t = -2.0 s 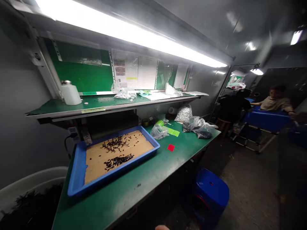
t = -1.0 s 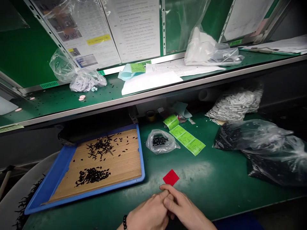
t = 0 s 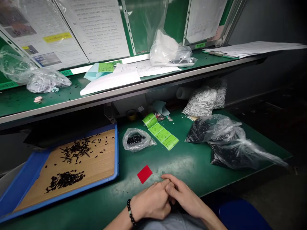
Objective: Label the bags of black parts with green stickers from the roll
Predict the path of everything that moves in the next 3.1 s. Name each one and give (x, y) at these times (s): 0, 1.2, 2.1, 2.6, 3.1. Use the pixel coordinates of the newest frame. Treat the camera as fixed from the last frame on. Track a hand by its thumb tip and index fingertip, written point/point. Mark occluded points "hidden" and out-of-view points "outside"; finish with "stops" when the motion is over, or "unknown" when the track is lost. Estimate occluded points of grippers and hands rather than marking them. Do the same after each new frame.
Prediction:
strip of green stickers on backing paper: (161, 132) (161, 132) (161, 132) (162, 134) (166, 141)
left hand: (168, 204)/(174, 200) (183, 160)/(180, 157) (169, 152)/(168, 149) (169, 145)/(161, 139) (173, 151)/(170, 148)
right hand: (167, 187)/(162, 179) (190, 184)/(185, 174) (177, 147)/(177, 139) (175, 141)/(174, 135) (182, 147)/(178, 144)

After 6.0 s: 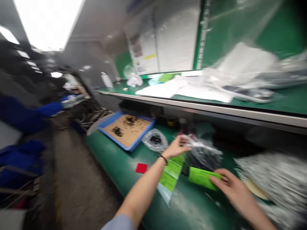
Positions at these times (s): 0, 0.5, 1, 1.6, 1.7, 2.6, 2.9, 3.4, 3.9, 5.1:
strip of green stickers on backing paper: (171, 175) (171, 175) (171, 175) (171, 175) (171, 175) (171, 175) (171, 175) (171, 175) (170, 170) (180, 176)
green sticker: hidden (197, 175) (203, 185) (210, 182) (209, 180) (201, 156) (201, 154) stops
knotted clear bag of black parts: (201, 155) (204, 153) (205, 158) (207, 157) (203, 151) stops
left hand: (195, 150)/(190, 140) (194, 144)/(194, 143) (215, 145)/(218, 140) (195, 161)/(191, 159) (192, 158)/(193, 160) (196, 152)/(195, 141) (194, 150)/(194, 142) (188, 156)/(187, 141) (165, 179)/(165, 163) (169, 169)/(175, 178)

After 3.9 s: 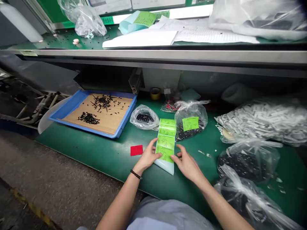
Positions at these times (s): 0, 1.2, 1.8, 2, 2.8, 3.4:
strip of green stickers on backing paper: (166, 144) (178, 148) (192, 153) stops
green sticker: hidden outside outside outside (261, 155) (266, 160)
knotted clear bag of black parts: (248, 161) (248, 161) (248, 161) (257, 152) (250, 150) (264, 157)
left hand: (163, 155)/(158, 140) (168, 145)/(171, 150) (238, 160)/(234, 153) (256, 160)/(254, 152) (246, 154)/(236, 135) (200, 144)/(193, 130)
right hand: (175, 157)/(177, 148) outside outside outside/(305, 166) (261, 151)/(262, 147) (291, 172)/(295, 164)

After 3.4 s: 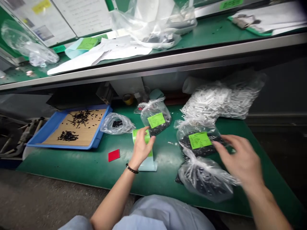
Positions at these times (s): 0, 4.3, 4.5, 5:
green sticker: hidden (247, 194) outside outside
knotted clear bag of black parts: (206, 178) (206, 178) (206, 178) (197, 163)
right hand: (212, 145)/(217, 138) (289, 229)/(297, 226) outside outside

